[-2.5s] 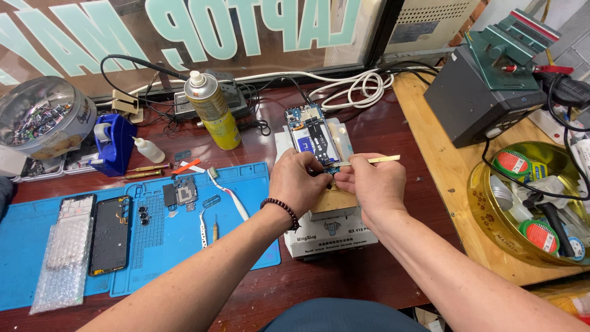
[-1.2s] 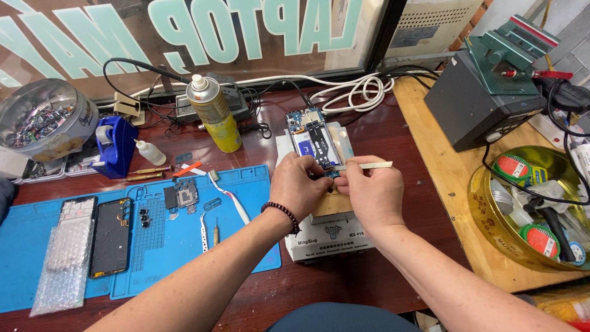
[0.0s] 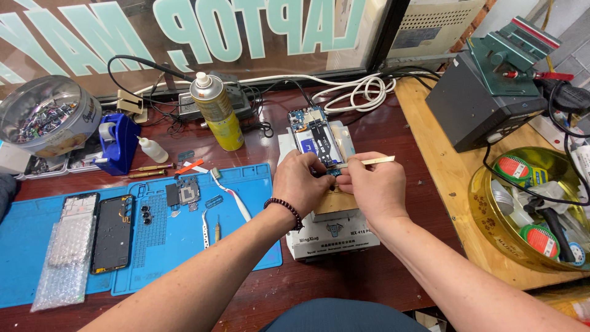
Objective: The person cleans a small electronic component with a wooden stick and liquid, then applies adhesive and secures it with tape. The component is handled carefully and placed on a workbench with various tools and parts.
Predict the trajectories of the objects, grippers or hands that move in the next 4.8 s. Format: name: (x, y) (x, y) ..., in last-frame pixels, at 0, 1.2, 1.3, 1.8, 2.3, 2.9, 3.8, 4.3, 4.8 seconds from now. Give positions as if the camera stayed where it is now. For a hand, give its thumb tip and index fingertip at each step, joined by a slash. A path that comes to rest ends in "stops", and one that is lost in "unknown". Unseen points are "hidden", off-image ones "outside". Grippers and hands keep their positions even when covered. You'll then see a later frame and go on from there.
flat metal pry tool: (365, 162) (369, 162) (370, 162) (382, 161) (383, 162) (366, 160) (335, 140) (327, 144) (336, 147)
small circuit board with black flex cable: (323, 146) (323, 146) (323, 146) (323, 150) (309, 140) (308, 145) (301, 131) (306, 174) (296, 125)
left hand: (330, 178)/(320, 173) (328, 181)/(317, 172) (328, 182)/(317, 174) (331, 182)/(327, 180) (315, 158)/(310, 158) (314, 167)/(310, 168) (298, 166)/(294, 156) (294, 157)/(300, 147) (298, 160)/(301, 159)
right hand: (351, 162)/(348, 162) (356, 158)/(352, 162) (356, 158)/(353, 162) (368, 156)/(364, 159) (386, 146)/(369, 158) (361, 149)/(353, 158) (313, 155)/(311, 153) (305, 149)/(305, 141) (312, 155)/(312, 151)

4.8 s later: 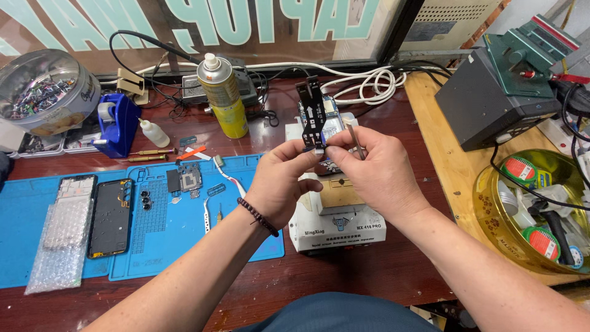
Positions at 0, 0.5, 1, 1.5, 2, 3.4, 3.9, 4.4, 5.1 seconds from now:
flat metal pry tool: (356, 143) (387, 123) (381, 135) (381, 136) (382, 139) (381, 136) (418, 117) (357, 138) (349, 135)
small circuit board with black flex cable: (313, 118) (317, 135) (339, 132) (340, 133) (342, 133) (347, 137) (294, 127) (293, 138) (293, 143)
left hand: (314, 154)/(318, 153) (317, 154)/(323, 156) (325, 159)/(330, 162) (325, 161)/(330, 163) (326, 162)/(333, 163) (329, 166)/(337, 165) (289, 153)/(291, 148) (286, 164)/(284, 161) (287, 169)/(288, 165)
right hand: (331, 150)/(330, 146) (391, 107)/(371, 124) (357, 135)/(359, 134) (356, 138)/(360, 136) (359, 139)/(362, 137) (352, 145)/(355, 144) (391, 125)/(391, 120) (349, 157)/(351, 150) (351, 154)/(350, 150)

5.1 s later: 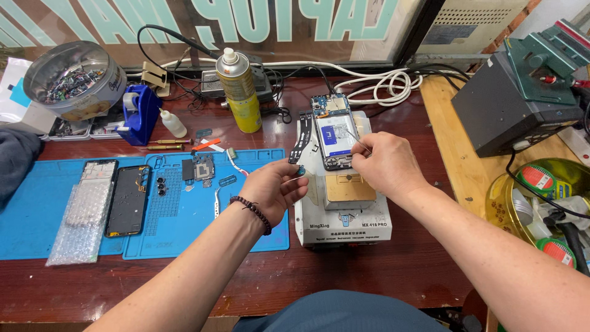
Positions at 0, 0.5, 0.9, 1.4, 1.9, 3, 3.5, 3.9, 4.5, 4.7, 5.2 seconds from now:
flat metal pry tool: (356, 138) (358, 140) (359, 140) (396, 140) (386, 143) (394, 135) (374, 145) (367, 142) (366, 141) (366, 141) (376, 143)
small circuit board with black flex cable: (301, 143) (306, 145) (306, 146) (273, 164) (285, 172) stops
left hand: (295, 167)/(296, 164) (297, 172)/(296, 164) (298, 174)/(295, 166) (268, 181)/(265, 177) (336, 149)/(300, 123) (349, 158)/(338, 136) (353, 159)/(349, 158) (355, 160)/(350, 161) (355, 159)/(352, 159) (356, 161)/(353, 160) (326, 152)/(323, 147)
right hand: (357, 156)/(356, 152) (356, 155)/(357, 155) (356, 152)/(357, 151) (379, 152)/(377, 151) (360, 154)/(370, 155) (373, 151)/(381, 151) (369, 160)/(365, 152) (365, 160)/(365, 155) (368, 161)/(366, 159) stops

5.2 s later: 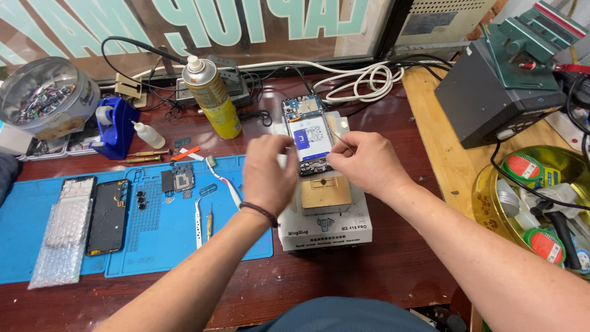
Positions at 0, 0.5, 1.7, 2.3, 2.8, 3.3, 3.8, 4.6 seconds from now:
flat metal pry tool: (342, 141) (372, 134) (311, 121) (357, 109) (348, 119) (345, 122) (338, 124) (341, 124)
small circuit board with black flex cable: (255, 175) (256, 174) (270, 133) (284, 131) (282, 125) (284, 130) (281, 131) (276, 119)
left hand: (292, 154)/(289, 149) (249, 198)/(235, 182) (264, 131)/(277, 142) (286, 150)/(295, 153) (289, 152)/(294, 156) (293, 154)/(297, 155) (293, 152)/(294, 154) (288, 148)/(293, 153)
right hand: (333, 158)/(337, 157) (361, 137)/(353, 148) (286, 146)/(282, 143) (360, 95)/(329, 121) (319, 121)/(320, 124) (317, 124)/(318, 126) (308, 127)/(310, 129) (312, 124)/(312, 126)

